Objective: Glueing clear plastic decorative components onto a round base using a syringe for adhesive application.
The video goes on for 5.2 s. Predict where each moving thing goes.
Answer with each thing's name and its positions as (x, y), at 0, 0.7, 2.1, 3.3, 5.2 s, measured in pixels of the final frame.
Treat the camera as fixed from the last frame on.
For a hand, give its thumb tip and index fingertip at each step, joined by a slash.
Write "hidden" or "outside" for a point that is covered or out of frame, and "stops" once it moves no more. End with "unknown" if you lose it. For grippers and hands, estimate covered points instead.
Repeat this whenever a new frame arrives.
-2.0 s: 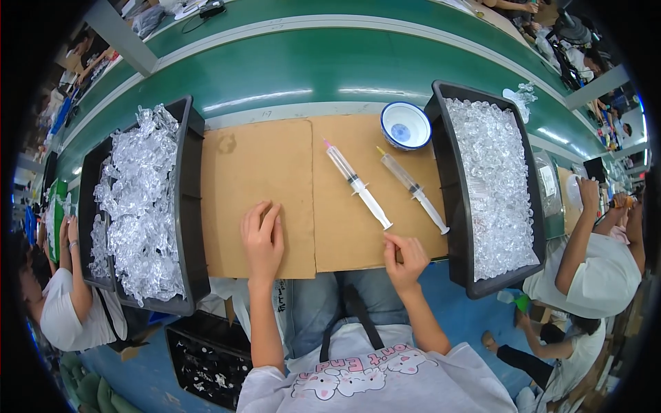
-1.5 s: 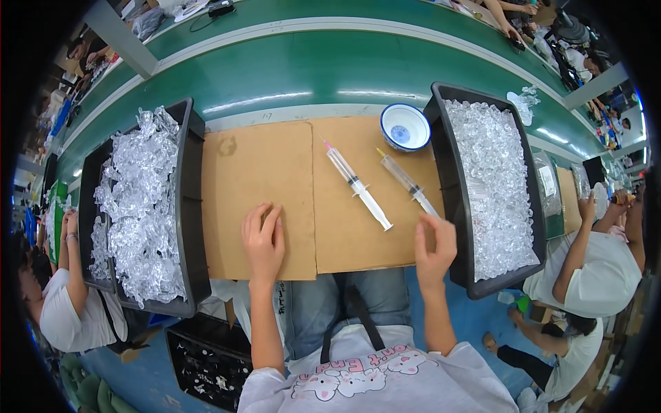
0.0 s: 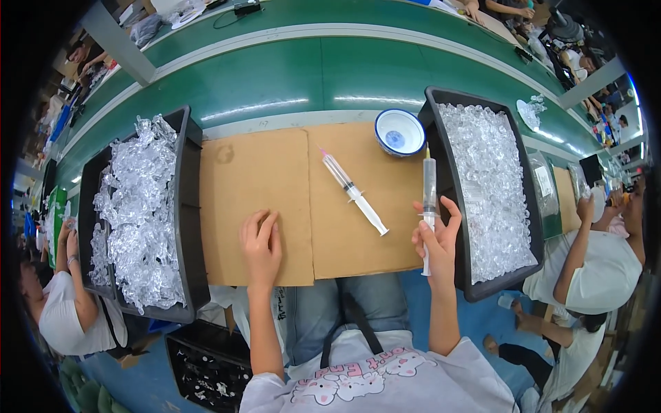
syringe with yellow needle: (429, 213) (428, 201) (426, 206) hidden (415, 204)
right hand: (423, 222)/(438, 198) (444, 206)/(434, 177) (440, 211)/(439, 195) unknown

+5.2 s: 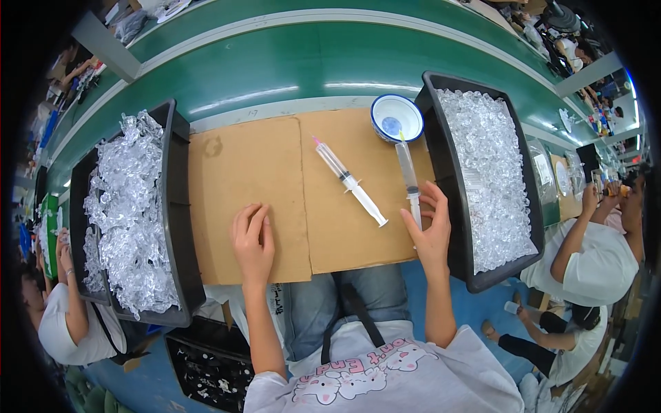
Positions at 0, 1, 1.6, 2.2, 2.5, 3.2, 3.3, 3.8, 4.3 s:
syringe with pink needle: (350, 183) (349, 183) (348, 179) (356, 177) (357, 176) (357, 176) (358, 176) (359, 172) (360, 171)
right hand: (406, 212)/(426, 186) (362, 214)/(368, 187) (355, 205)/(357, 180) (362, 204)/(369, 178) (364, 204)/(371, 178) (363, 202)/(371, 179) (364, 201)/(371, 179) (368, 198)/(373, 176) (369, 197)/(373, 176)

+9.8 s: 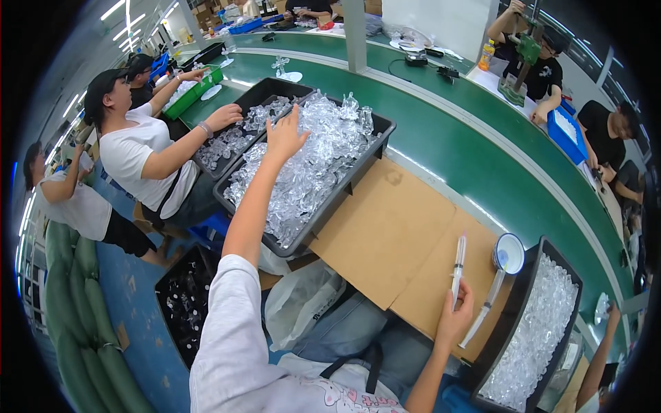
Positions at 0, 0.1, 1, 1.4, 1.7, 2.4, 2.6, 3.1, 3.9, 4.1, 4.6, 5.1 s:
clear plastic figurine: hidden hidden (290, 139) (309, 203) (325, 265) (312, 271) (309, 271) (327, 277) (349, 289) (347, 289) (403, 317) (398, 311)
left hand: (308, 134)/(293, 105) (306, 135)/(290, 106) (286, 125)/(291, 110) (308, 183)/(311, 167) (328, 244)/(334, 243) (320, 249)/(323, 254) (317, 249)/(320, 254) (334, 255)/(337, 258) (360, 278)/(364, 277) (357, 280)/(361, 277) (397, 319)/(410, 307) (348, 230)/(355, 195)
right hand: (451, 292)/(461, 282) (451, 292)/(461, 281) (450, 293)/(460, 282) (449, 294)/(460, 284) (449, 299)/(466, 289) (517, 305)/(524, 300) (515, 305)/(521, 303) (517, 314)/(526, 306) (546, 308)/(542, 306) (566, 304)/(560, 298) (437, 348)/(453, 334) (396, 298)/(399, 302)

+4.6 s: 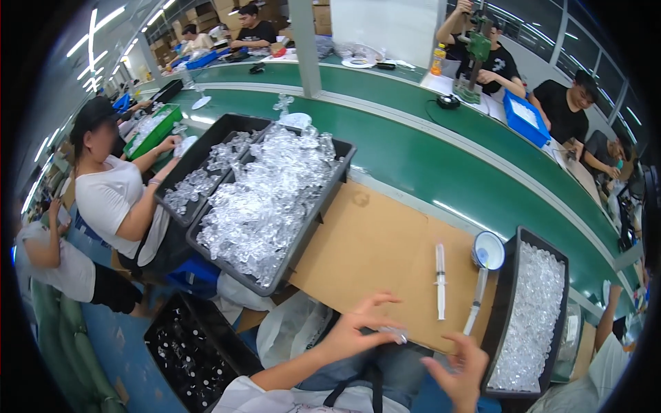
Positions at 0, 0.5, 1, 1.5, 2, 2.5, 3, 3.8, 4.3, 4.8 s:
clear plastic figurine: (397, 336) (391, 329) (391, 330) (392, 329) (394, 328) (395, 327) (397, 311) (408, 276) (399, 251) (401, 253)
round white base with clear cross ornament: (293, 120) (293, 120) (293, 120) (320, 120) (325, 121) (369, 135) (357, 258) (354, 262) stops
left hand: (391, 339)/(401, 325) (327, 263)/(329, 228) (291, 115)/(281, 105) (309, 122)/(308, 119) (311, 112)/(314, 112) (358, 112)/(362, 115) (349, 231)/(354, 230) (347, 310)/(349, 293) (367, 315)/(365, 292) unknown
right hand: (436, 357)/(450, 341) (386, 318)/(390, 321) (387, 322)/(391, 323) (395, 335)/(394, 337) (395, 339)/(398, 339) (394, 322)/(395, 320) (399, 307)/(399, 305) (412, 273)/(407, 279) (394, 250)/(401, 256) (395, 251)/(403, 253)

